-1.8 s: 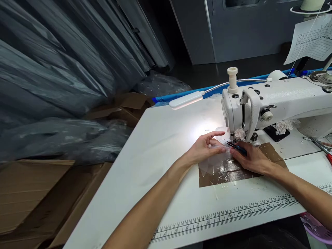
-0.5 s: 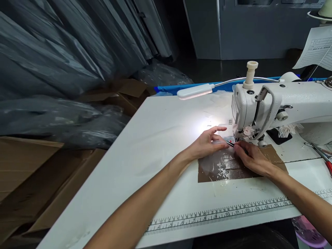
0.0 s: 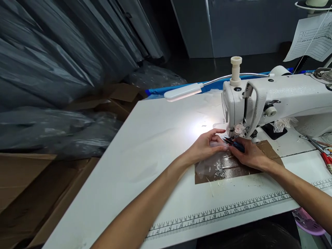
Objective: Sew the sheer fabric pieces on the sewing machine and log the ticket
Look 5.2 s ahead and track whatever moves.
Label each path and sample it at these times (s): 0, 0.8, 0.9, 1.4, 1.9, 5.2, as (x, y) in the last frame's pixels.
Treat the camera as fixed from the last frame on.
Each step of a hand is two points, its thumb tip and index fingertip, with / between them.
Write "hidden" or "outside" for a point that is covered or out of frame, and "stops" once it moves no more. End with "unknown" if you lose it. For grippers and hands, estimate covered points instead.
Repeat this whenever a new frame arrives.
blue thread snips: (235, 144) (231, 143) (231, 143) (230, 143) (236, 146) (292, 151)
sheer white fabric piece: (213, 158) (212, 157) (212, 157) (211, 158) (212, 158) (204, 123)
left hand: (228, 149)/(227, 133) (227, 144)/(223, 130) (227, 144)/(223, 130) (226, 145)/(223, 130) (228, 146)/(223, 131) (197, 118)/(201, 110)
right hand: (229, 146)/(229, 145) (234, 143)/(235, 148) (234, 143)/(235, 148) (232, 144)/(234, 147) (227, 147)/(228, 143) unknown

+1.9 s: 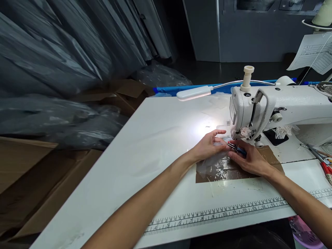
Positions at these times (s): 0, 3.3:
blue thread snips: (238, 149) (292, 158)
sheer white fabric piece: (214, 158) (208, 125)
left hand: (230, 148)/(226, 133) (202, 119)/(206, 111)

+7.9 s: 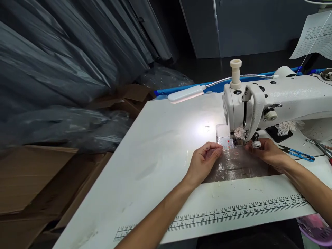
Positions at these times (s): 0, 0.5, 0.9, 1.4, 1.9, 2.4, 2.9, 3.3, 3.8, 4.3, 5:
sheer white fabric piece: (236, 160) (237, 161) (236, 160) (241, 161) (229, 163) (225, 162) (229, 159) (228, 160) (229, 159) (233, 160) (232, 160)
left hand: (223, 149)/(222, 150) (222, 145)/(214, 148) (221, 144)/(213, 146) (232, 181)/(238, 154) (224, 157)/(224, 149) (222, 158)/(217, 145) (225, 156)/(217, 144) (225, 156)/(217, 145) (224, 155)/(217, 145) (233, 153)/(235, 148) (232, 154)/(235, 144)
right hand: (242, 150)/(247, 150) (245, 148)/(250, 147) (245, 144)/(248, 146) (250, 150)/(253, 149) (233, 168)/(233, 163) (241, 160)/(231, 154) (243, 157)/(233, 153) (244, 157)/(234, 154) (248, 163)/(235, 164) (246, 162)/(235, 161) (244, 160)/(234, 156)

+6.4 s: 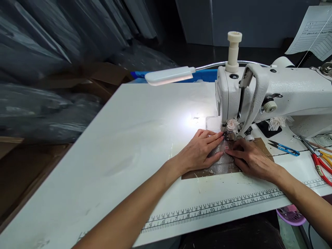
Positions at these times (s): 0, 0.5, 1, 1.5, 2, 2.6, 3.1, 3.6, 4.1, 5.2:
sheer white fabric piece: (223, 156) (223, 156) (224, 156) (224, 154) (224, 153) (223, 144) (224, 147) (225, 143) (224, 149) (226, 153)
left hand: (222, 152)/(226, 139) (224, 153)/(227, 139) (224, 153)/(227, 139) (224, 157)/(227, 152) (224, 155)/(227, 147) (223, 147)/(223, 139) (222, 154)/(222, 156) (220, 147)/(224, 148) (226, 156)/(225, 157) (220, 163)/(225, 160)
right hand: (234, 156)/(224, 152) (234, 155)/(224, 153) (235, 155)/(225, 152) (235, 155)/(224, 152) (234, 154)/(224, 151) (238, 149)/(227, 144) (242, 144)/(232, 142) (242, 145)/(232, 141) (237, 152)/(225, 144) (234, 153)/(223, 146)

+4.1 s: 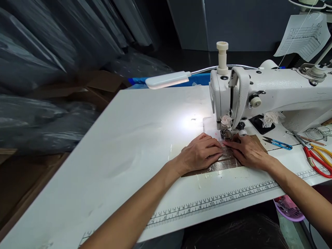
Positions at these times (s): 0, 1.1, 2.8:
left hand: (222, 152)/(222, 153) (217, 159)/(222, 157) (220, 152)/(221, 139)
right hand: (233, 149)/(222, 142) (231, 149)/(220, 144) (238, 132)/(243, 140)

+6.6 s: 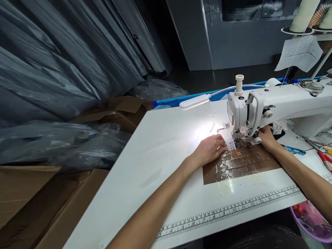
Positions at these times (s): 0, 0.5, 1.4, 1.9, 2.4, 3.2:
sheer white fabric piece: (229, 140) (228, 142) (234, 157) (232, 146) stops
left hand: (226, 147)/(226, 147) (224, 145)/(225, 148) (232, 160)/(234, 151) (233, 147)/(234, 143) (232, 144)/(232, 146) (229, 141)/(232, 141)
right hand: (252, 125)/(250, 132) (255, 148)/(249, 148) (251, 168)/(239, 165) (248, 154)/(242, 152) (245, 156)/(235, 151) (245, 155)/(235, 149)

